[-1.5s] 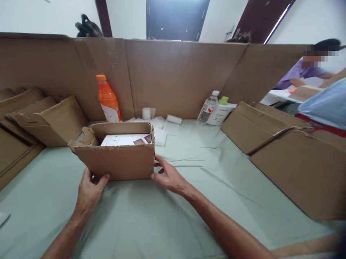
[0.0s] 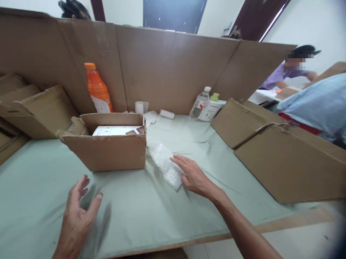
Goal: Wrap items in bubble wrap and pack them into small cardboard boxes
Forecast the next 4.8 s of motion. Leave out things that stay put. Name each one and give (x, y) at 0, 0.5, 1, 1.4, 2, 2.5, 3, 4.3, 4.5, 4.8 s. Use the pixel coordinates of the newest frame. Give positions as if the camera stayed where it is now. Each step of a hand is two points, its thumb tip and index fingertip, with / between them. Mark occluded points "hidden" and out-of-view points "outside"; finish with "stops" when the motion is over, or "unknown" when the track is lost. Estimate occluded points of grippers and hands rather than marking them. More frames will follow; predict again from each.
bubble wrap strip: (167, 165) (171, 186) (168, 187) (170, 187) (172, 190) (167, 189) (165, 201) (168, 197) (165, 194) (155, 208)
left hand: (99, 191)/(84, 175) (112, 205)/(115, 193) (148, 224)/(155, 201) (153, 227)/(165, 217) (155, 208)/(160, 201) (157, 205)/(163, 197) (151, 213)/(157, 203) (151, 199)/(158, 192) (149, 201)/(148, 183) (150, 207)/(142, 184)
right hand: (186, 176)/(171, 161) (188, 218)/(185, 215) (176, 204)/(171, 193) (178, 225)/(175, 211) (179, 224)/(175, 215) (180, 219)/(176, 206) (179, 223)/(175, 209) (174, 211)/(172, 199) (174, 207)/(170, 197) (166, 220)/(162, 207)

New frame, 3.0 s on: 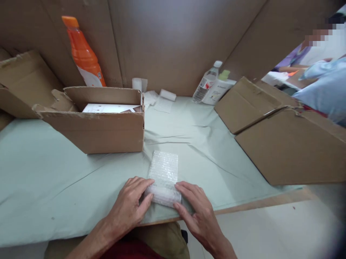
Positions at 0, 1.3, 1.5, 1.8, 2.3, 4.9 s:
bubble wrap strip: (163, 181) (166, 178) (164, 175) (152, 188) (152, 190) (72, 104)
left hand: (150, 192)/(156, 184) (150, 180)/(157, 174) (148, 182)/(147, 166) (148, 188)/(141, 166) (135, 191)/(140, 173) unknown
right hand: (177, 202)/(174, 190) (173, 191)/(171, 180) (172, 187)/(169, 179) (164, 199)/(161, 188) (165, 189)/(164, 185) unknown

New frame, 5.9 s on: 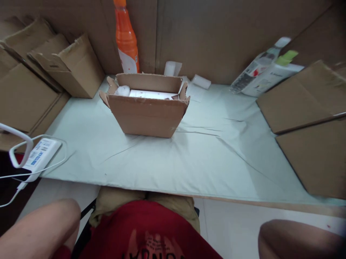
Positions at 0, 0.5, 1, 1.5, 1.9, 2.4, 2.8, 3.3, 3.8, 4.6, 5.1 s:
cardboard box with white carton: (146, 108) (146, 108) (146, 108) (146, 108) (147, 107) (153, 124) (142, 129) (172, 140) (250, 127) (282, 102) (282, 102)

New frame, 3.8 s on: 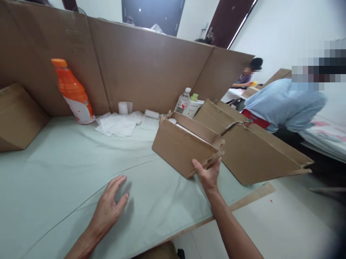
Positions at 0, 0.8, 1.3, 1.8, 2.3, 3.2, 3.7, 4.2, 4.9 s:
cardboard box with white carton: (187, 145) (199, 123) stops
cardboard box with red snack packets: (19, 119) (19, 119) (19, 119) (19, 119) (19, 119) outside (5, 147) (30, 167) (78, 153)
left hand: (125, 191)/(127, 179) (125, 193)/(128, 185) (126, 192)/(132, 185) (125, 196)/(134, 186) (121, 194)/(128, 187) outside (34, 138)/(44, 126) outside (81, 189)/(90, 181)
right hand: (192, 159)/(210, 147) (201, 131)/(223, 128) (200, 130)/(221, 126) (169, 149)/(173, 141) (120, 164)/(116, 164) (121, 163)/(118, 164) (121, 164)/(117, 163) (122, 164)/(119, 163) (123, 162)/(120, 151)

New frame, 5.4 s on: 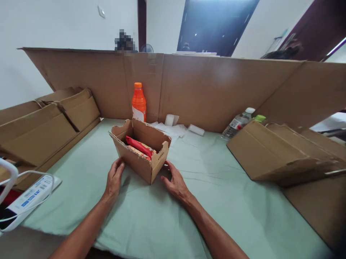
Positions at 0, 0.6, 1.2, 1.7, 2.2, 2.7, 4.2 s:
cardboard box with red snack packets: (142, 151) (139, 151) (140, 152) (140, 151) (147, 164) (147, 166) (147, 176)
left hand: (123, 162)/(123, 157) (121, 163)/(120, 159) (124, 166)/(121, 159) (124, 163)/(118, 153) (122, 174)/(120, 168) (120, 175)/(120, 169) (119, 179)/(122, 172)
right hand: (163, 178)/(163, 160) (164, 176)/(162, 161) (164, 177)/(162, 161) (165, 177)/(162, 161) (175, 169)/(169, 169) (173, 170)/(171, 174) (170, 174)/(170, 178)

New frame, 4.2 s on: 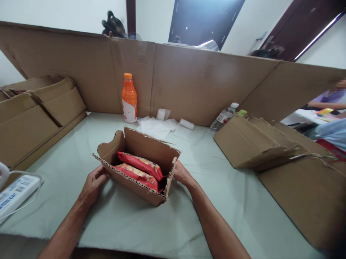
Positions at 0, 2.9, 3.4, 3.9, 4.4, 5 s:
cardboard box with red snack packets: (139, 169) (153, 154) (147, 158) (150, 152) stops
curled bubble wrap strip: (185, 127) (185, 127) (186, 127) (198, 154) (195, 210) (189, 207)
left hand: (110, 175)/(113, 167) (132, 169)/(130, 162) (127, 175)/(123, 177) (125, 175)/(120, 164) (176, 236)/(190, 219) (172, 225)/(174, 206)
right hand: (162, 167)/(163, 170) (177, 143)/(171, 150) (186, 136)/(183, 136) (213, 171)/(208, 171) (202, 241)/(194, 242) (212, 205)/(205, 194)

